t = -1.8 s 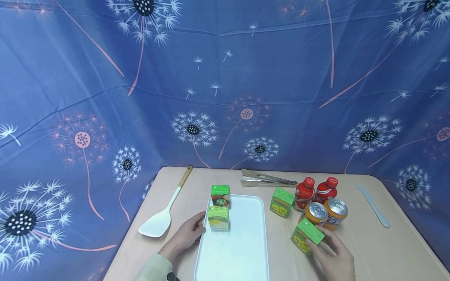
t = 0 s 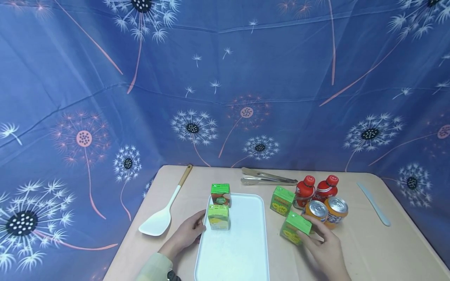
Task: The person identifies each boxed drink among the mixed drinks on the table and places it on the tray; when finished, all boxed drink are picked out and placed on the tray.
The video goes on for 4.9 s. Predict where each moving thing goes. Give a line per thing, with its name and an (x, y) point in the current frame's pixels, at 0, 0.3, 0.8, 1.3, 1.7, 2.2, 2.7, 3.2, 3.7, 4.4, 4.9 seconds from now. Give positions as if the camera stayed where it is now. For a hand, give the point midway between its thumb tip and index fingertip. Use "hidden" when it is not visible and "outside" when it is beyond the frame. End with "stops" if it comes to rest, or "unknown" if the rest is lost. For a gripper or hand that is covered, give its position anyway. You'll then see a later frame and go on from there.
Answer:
green drink carton with yellow flowers: (295, 229) (290, 224) (279, 216) (265, 207) (259, 202) (253, 200) (250, 199) stops
right hand: (305, 224) (300, 220) (286, 212) (272, 204) (266, 199) (260, 195) (257, 194) (256, 193) (255, 193) (262, 194) (283, 193)

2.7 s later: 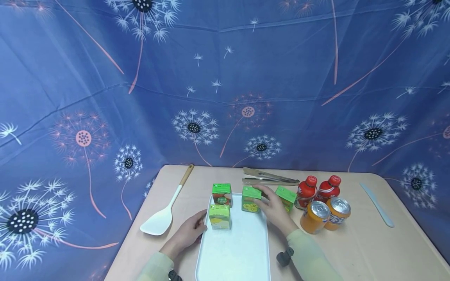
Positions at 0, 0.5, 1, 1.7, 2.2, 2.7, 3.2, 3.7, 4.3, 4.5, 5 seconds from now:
right hand: (258, 194) (257, 193) (257, 193) (263, 194) (285, 193) (289, 193) (289, 193) (288, 194) (290, 196) stops

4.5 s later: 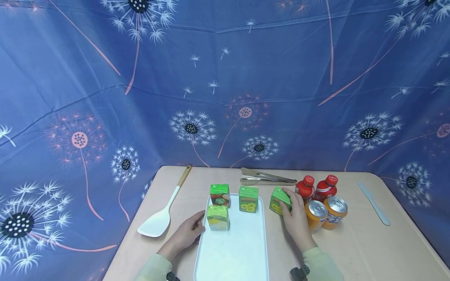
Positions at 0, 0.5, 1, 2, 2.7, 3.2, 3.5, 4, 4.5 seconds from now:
green drink carton with yellow flowers: (280, 201) (280, 201) (280, 201) (280, 208) (279, 213) (274, 215) (268, 215) (259, 218) (252, 219)
right hand: (287, 197) (288, 197) (288, 198) (289, 203) (287, 209) (280, 210) (275, 211) (265, 213) (257, 215)

